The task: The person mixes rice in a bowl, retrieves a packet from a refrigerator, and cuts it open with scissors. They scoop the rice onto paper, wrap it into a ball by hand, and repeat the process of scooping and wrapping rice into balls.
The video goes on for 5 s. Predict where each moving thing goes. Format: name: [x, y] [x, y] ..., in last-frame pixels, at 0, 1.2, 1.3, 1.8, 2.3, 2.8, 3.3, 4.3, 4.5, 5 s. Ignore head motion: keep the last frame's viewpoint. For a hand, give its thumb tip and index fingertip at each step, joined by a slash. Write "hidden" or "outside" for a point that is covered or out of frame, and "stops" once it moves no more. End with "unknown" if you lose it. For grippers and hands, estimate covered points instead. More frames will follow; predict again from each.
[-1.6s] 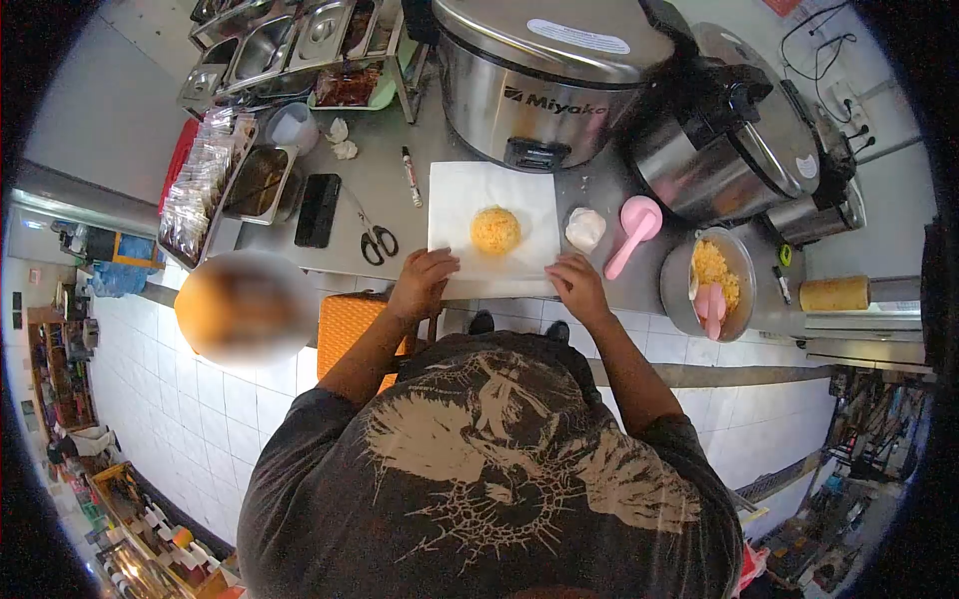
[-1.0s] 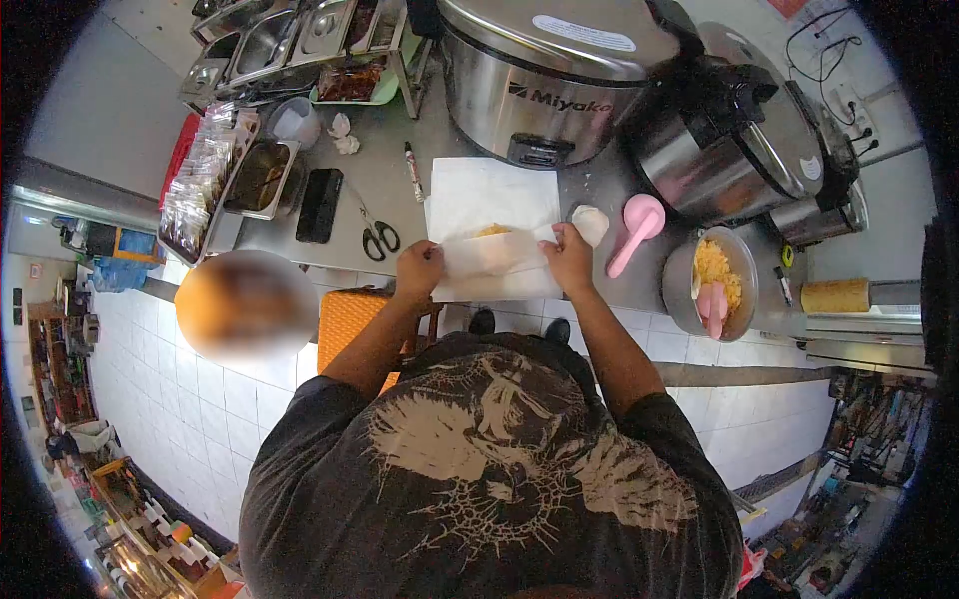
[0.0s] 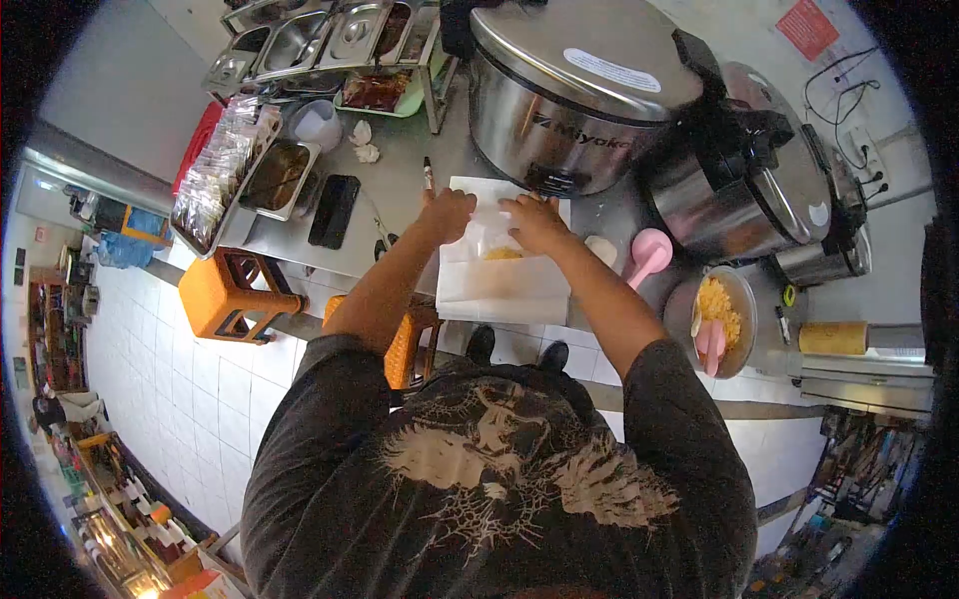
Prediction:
rice ball in white wrapping paper: [502, 258] [503, 275] [501, 275] [505, 269] [506, 277] [504, 277] [505, 284] [570, 314] [610, 290] [617, 266]
left hand: [465, 217]/[463, 209] [481, 307]/[474, 269] [481, 306]/[478, 269] [481, 269]/[481, 258] [476, 295]/[480, 279] [475, 282]/[479, 271] [484, 275]/[487, 267] [565, 313]/[562, 298] [577, 276]/[586, 259] [589, 273]/[606, 243]
right hand: [519, 233]/[506, 207] [508, 309]/[532, 267] [507, 311]/[524, 266] [529, 264]/[530, 255] [532, 289]/[526, 274] [535, 283]/[530, 277] [526, 288]/[527, 274] [595, 309]/[578, 293] [619, 283]/[619, 279] [623, 256]/[643, 262]

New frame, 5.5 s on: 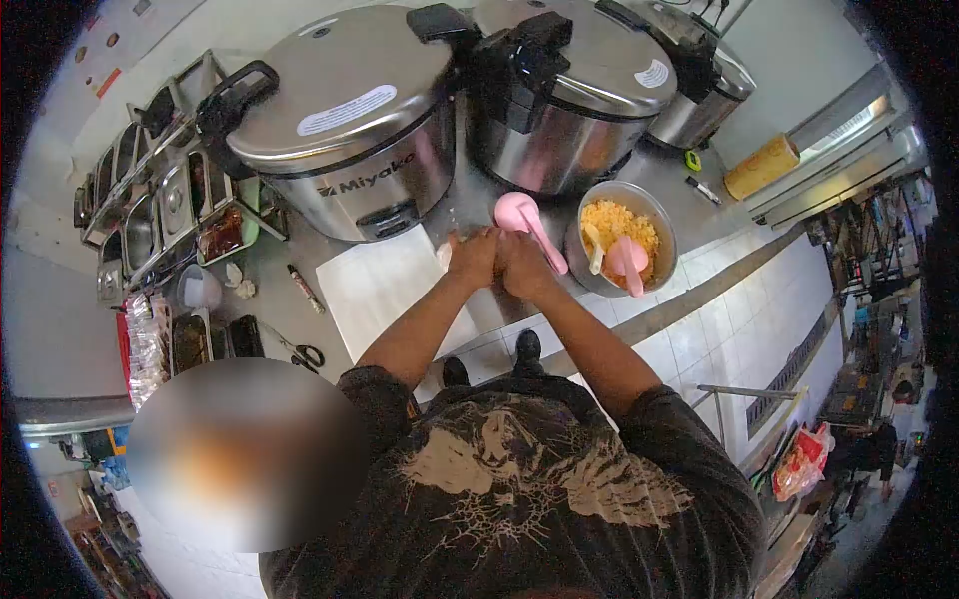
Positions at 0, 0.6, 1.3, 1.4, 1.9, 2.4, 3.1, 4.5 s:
pink rice mold scoop: [628, 259] [634, 256] [617, 230] [619, 229] [623, 213] [600, 265] [600, 253] [623, 238]
white rice paddle: [595, 249] [605, 234] [619, 215] [623, 214] [633, 208] [648, 200] [648, 200] [661, 224]
left hand: [497, 271]/[494, 228] [514, 259]/[503, 219] [598, 252]/[593, 233] [605, 252]/[599, 232] [607, 241]/[598, 224] [612, 240]/[601, 229] [605, 237]/[598, 223] [637, 264]/[634, 240]
right hand: [499, 265]/[504, 236] [576, 245]/[588, 223] [650, 231]/[650, 215] [647, 231]/[647, 217] [661, 215]/[660, 204] [647, 261]/[646, 266] [654, 251]/[652, 257] [673, 255]/[672, 264]

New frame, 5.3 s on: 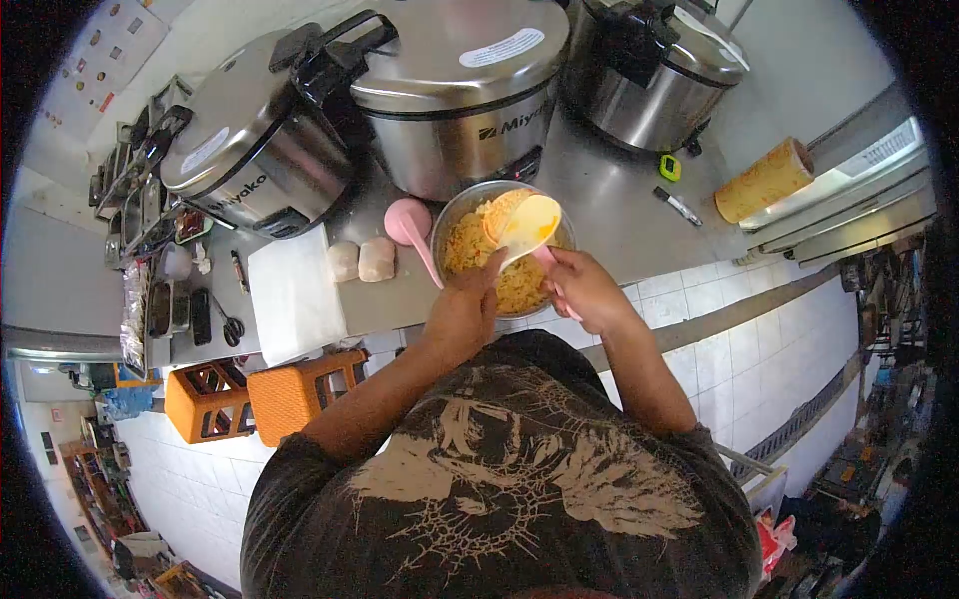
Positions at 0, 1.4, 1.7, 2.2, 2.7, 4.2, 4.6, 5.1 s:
pink rice mold scoop: [518, 223] [393, 263] [297, 279] [314, 260] [484, 253] [497, 264] stops
white rice paddle: [529, 225] [454, 270] stops
left hand: [492, 290]/[498, 249] [276, 347]/[268, 330] [270, 353]/[266, 336] [263, 341]/[265, 337] [257, 327]/[258, 327] [255, 312]/[251, 302] [263, 276]/[263, 268] [246, 299]/[244, 283]
right hand: [544, 267]/[534, 268] [379, 298]/[378, 286] [287, 309]/[279, 287] [291, 309]/[272, 286] [384, 276]/[391, 262] [288, 323]/[279, 306] [309, 281]/[313, 261] [277, 271]/[262, 265]

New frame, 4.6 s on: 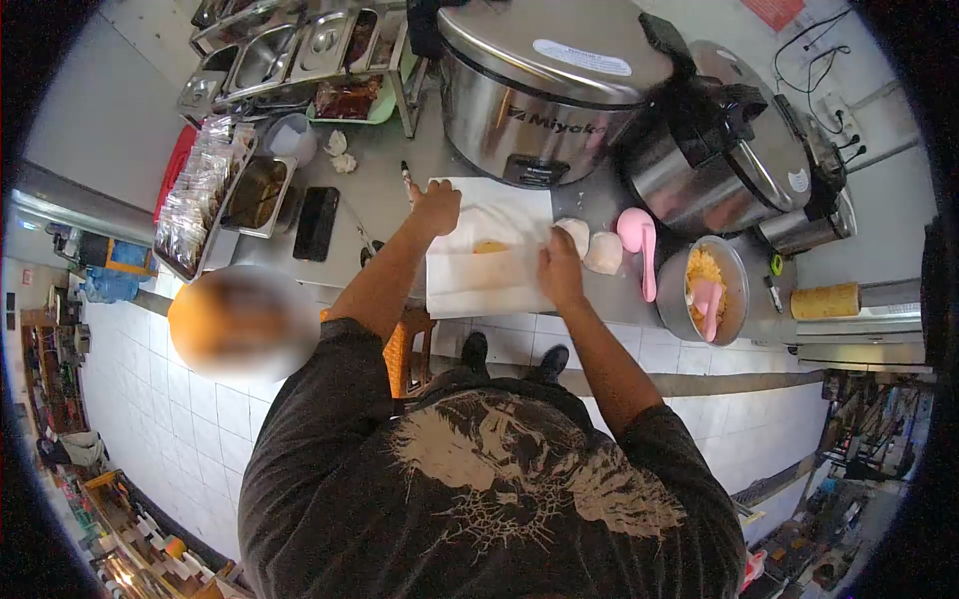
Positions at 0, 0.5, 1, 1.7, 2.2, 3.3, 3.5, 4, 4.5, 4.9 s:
rice ball in white wrapping paper: [489, 258] [490, 254] [494, 255] [488, 271] [495, 272] [492, 262] [496, 270] [494, 267] [491, 262] [503, 292]
left hand: [450, 210]/[449, 201] [461, 234]/[474, 216] [451, 237]/[451, 231] [494, 325]/[503, 295] [507, 304]/[506, 263] [469, 268]/[466, 256] [471, 297]/[474, 271] [463, 286]/[473, 277] [468, 260]/[466, 250] [494, 289]/[490, 277]
right hand: [542, 246]/[552, 228] [505, 219]/[483, 202] [510, 224]/[500, 217] [522, 260]/[494, 250] [514, 293]/[507, 259] [520, 261]/[517, 255] [517, 275]/[513, 268] [524, 284]/[521, 276] [512, 265]/[509, 250] [535, 282]/[537, 268]

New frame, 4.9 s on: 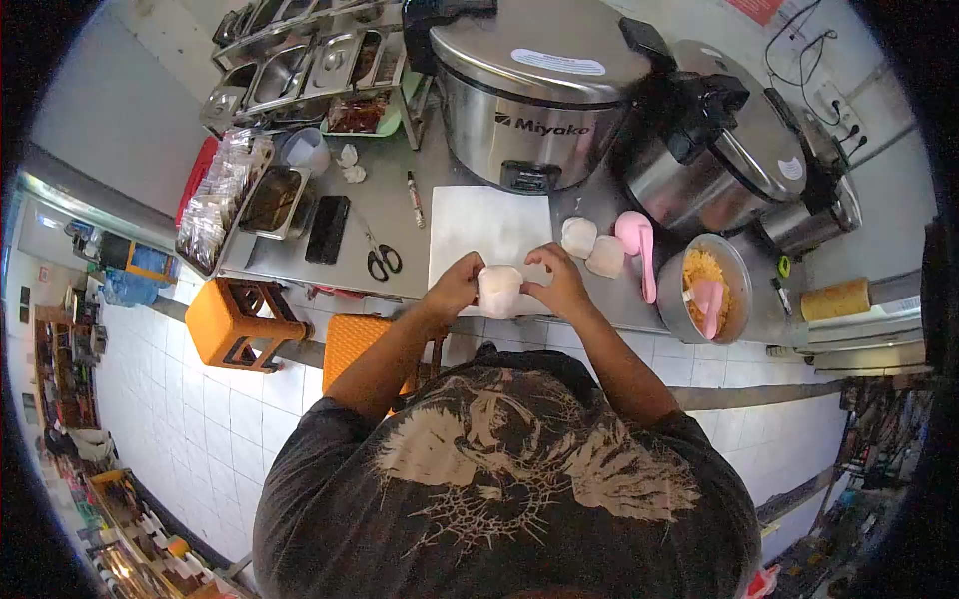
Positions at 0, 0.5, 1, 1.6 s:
rice ball in white wrapping paper: [499, 291] [571, 299] [608, 303] [626, 296]
left hand: [490, 286]/[486, 276] [547, 300]/[549, 286] [566, 305]/[567, 308] [589, 305]/[587, 306]
right hand: [528, 278]/[529, 265] [569, 303]/[569, 286] [603, 303]/[609, 291] [623, 305]/[639, 283]

